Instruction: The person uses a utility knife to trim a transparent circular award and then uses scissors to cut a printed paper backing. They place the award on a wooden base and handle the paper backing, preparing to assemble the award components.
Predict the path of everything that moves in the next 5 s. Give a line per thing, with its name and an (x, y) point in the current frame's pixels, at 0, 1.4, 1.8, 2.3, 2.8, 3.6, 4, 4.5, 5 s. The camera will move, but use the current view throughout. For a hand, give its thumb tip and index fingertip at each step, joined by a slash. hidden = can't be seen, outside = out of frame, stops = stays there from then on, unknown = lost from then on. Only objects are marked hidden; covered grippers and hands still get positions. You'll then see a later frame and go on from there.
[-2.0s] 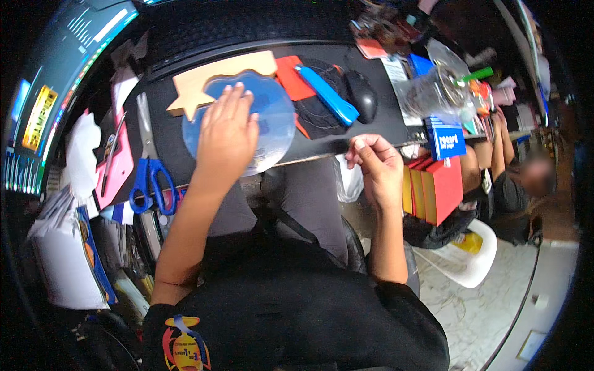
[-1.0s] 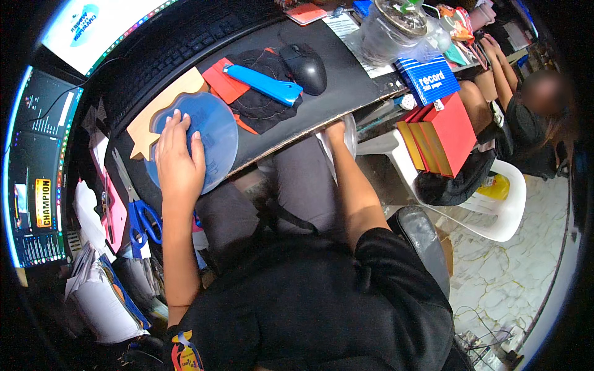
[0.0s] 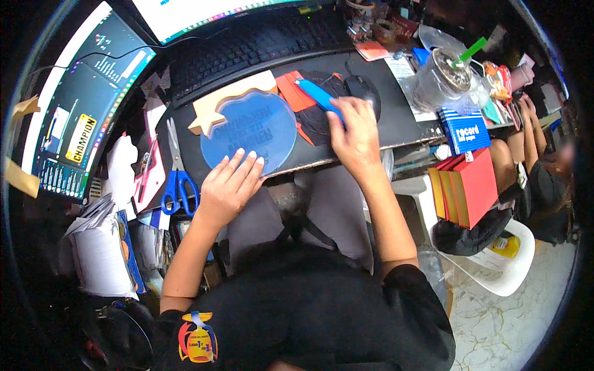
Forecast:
round blue transparent award with wooden star base: (246, 125) (219, 86) (222, 94) (225, 92) (219, 120) (214, 111) (223, 101) (226, 101) (227, 99)
blue utility knife: (322, 98) (321, 118) (324, 88) (296, 58) (252, 123) (285, 89) (254, 93) (257, 92) (265, 95)
left hand: (260, 180)/(261, 161) (194, 63)/(197, 59) (193, 96)/(180, 88) (247, 115)/(191, 100) (162, 178)/(199, 97) (194, 138)/(188, 115) (200, 119)/(197, 95) (189, 119)/(174, 93) (179, 131)/(174, 108)
right hand: (333, 115)/(335, 101) (328, 149)/(327, 105) (332, 113)/(324, 97) (297, 74)/(291, 70) (252, 163)/(250, 133) (296, 100)/(287, 80) (268, 106)/(270, 68) (271, 106)/(272, 69) (277, 110)/(279, 74)

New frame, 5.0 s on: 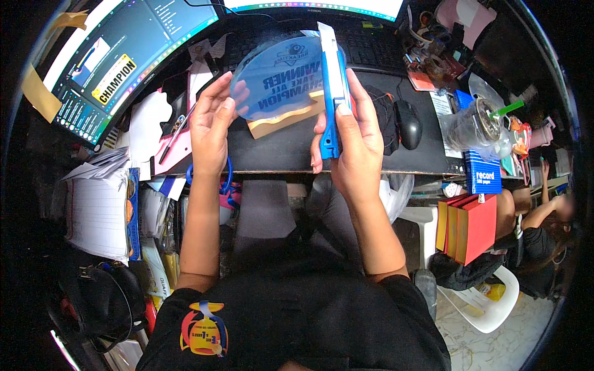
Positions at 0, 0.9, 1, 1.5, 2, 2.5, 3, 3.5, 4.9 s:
blue utility knife: (333, 91) (327, 90) (333, 90) (324, 89) (321, 90) (311, 90) (294, 93) (272, 98) (273, 133)
thin strip of clear blue film: hidden hidden hidden hidden hidden hidden (274, 45) (274, 45) (242, 149)
left hand: (229, 100)/(227, 75) (230, 102)/(231, 79) (229, 102)/(231, 79) (229, 103)/(230, 79) (230, 103)/(231, 78) (218, 100)/(231, 80) (208, 99)/(229, 77) (197, 101)/(219, 75) (234, 132)/(233, 121)
right hand: (343, 108)/(347, 76) (334, 108)/(344, 74) (339, 106)/(347, 72) (330, 107)/(341, 72) (325, 109)/(337, 73) (312, 114)/(330, 74) (300, 119)/(313, 76) (283, 134)/(286, 89) (297, 158)/(266, 133)

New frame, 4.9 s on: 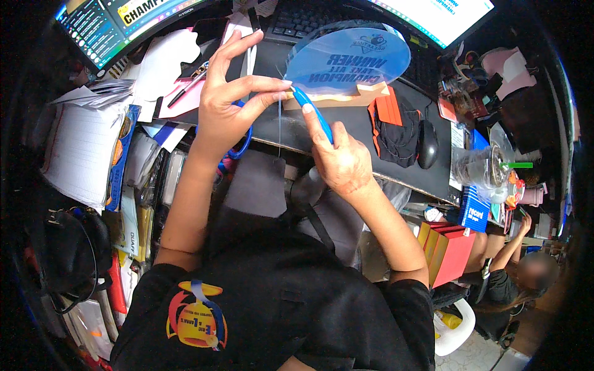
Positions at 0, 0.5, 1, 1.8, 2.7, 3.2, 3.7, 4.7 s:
blue utility knife: (310, 110) (315, 115) (316, 116) (320, 122) (353, 136) (361, 142) stops
thin strip of clear blue film: (280, 116) (274, 120) (272, 120) (263, 118) (303, 133) (342, 172) hidden hidden
left hand: (275, 95)/(281, 83) (273, 99)/(276, 87) (273, 100)/(273, 87) (263, 93)/(264, 82) (285, 126)/(293, 117) (324, 179)/(344, 163) (320, 176)/(338, 152) (286, 98)/(286, 91)
right hand: (321, 143)/(305, 108) (330, 147)/(309, 115) (331, 149)/(310, 116) (339, 158)/(315, 119) (372, 162)/(353, 139) (339, 181)/(345, 175) (369, 199)/(368, 201) (389, 197)/(390, 195)

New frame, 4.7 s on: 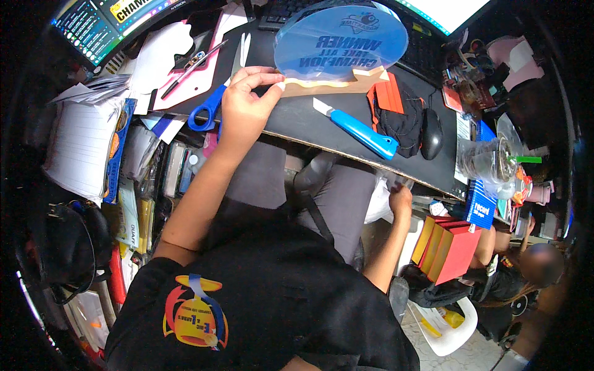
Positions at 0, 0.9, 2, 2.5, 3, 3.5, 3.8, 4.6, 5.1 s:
blue utility knife: (358, 129) (311, 117) (310, 95) (309, 95) (311, 99) (315, 102) (317, 104) (354, 142) (364, 144)
left hand: (279, 86)/(280, 79) (255, 49)/(268, 39) (249, 63)/(263, 53) (249, 63)/(261, 55) (251, 66)/(263, 57) (268, 78)/(272, 63) (271, 86)/(271, 67) (294, 85)/(281, 81) (285, 83)/(278, 82)
right hand: (392, 190)/(394, 188) (338, 150)/(324, 112) (339, 131)/(321, 91) (341, 130)/(319, 91) (341, 132)/(322, 95) (343, 134)/(326, 99) (348, 135)/(331, 101) (376, 155)/(367, 132) (387, 156)/(371, 134)

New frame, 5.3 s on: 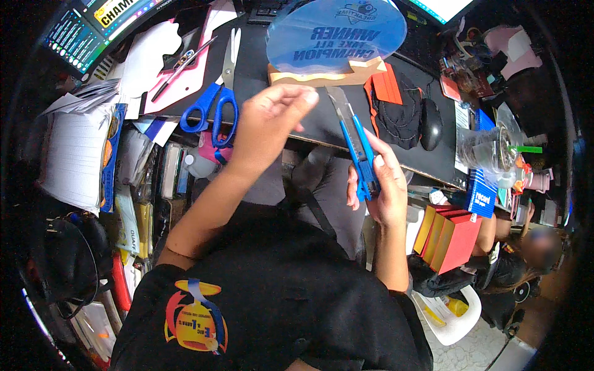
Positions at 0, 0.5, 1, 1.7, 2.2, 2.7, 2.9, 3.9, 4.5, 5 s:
round blue transparent award with wooden star base: (334, 43) (334, 43) (334, 43) (334, 43) (334, 43) (334, 43) (337, 42) (348, 56) (346, 41) (346, 38)
blue utility knife: (355, 142) (349, 145) (404, 97) (407, 113) stops
left hand: (311, 98)/(310, 96) (321, 106)/(319, 108) (334, 148)/(331, 149) (361, 217)/(349, 219) (360, 202)/(352, 207) (291, 50)/(270, 7) (294, 37)/(284, 25) outside outside/(338, 0) outside
right hand: (381, 156)/(362, 133) (377, 162)/(364, 136) (402, 115)/(412, 101) (359, 214)/(363, 212) (367, 197)/(364, 199) (387, 171)/(385, 172) (381, 167)/(386, 171) (375, 175)/(375, 176) (380, 166)/(386, 162) (383, 172)/(384, 171)

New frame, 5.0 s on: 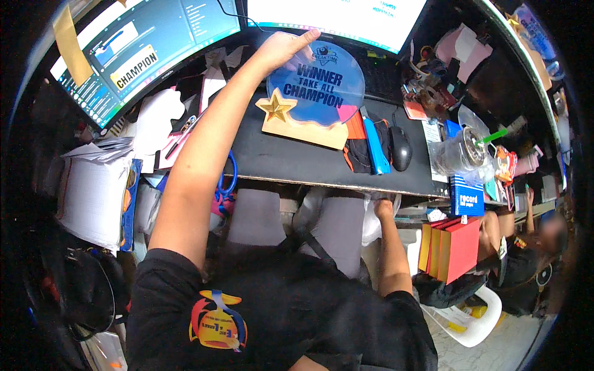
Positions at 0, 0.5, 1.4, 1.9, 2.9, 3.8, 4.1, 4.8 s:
round blue transparent award with wooden star base: (313, 93) (315, 91) (462, 120) hidden hidden hidden (535, 37) (531, 39)
left hand: (320, 34)/(308, 59) (291, 32)/(313, 55) (430, 39)/outside (315, 156)/(314, 135) (301, 153)/(299, 134) stops
right hand: (376, 204)/(377, 203) (387, 200)/(386, 206) (480, 164)/(477, 145) unknown

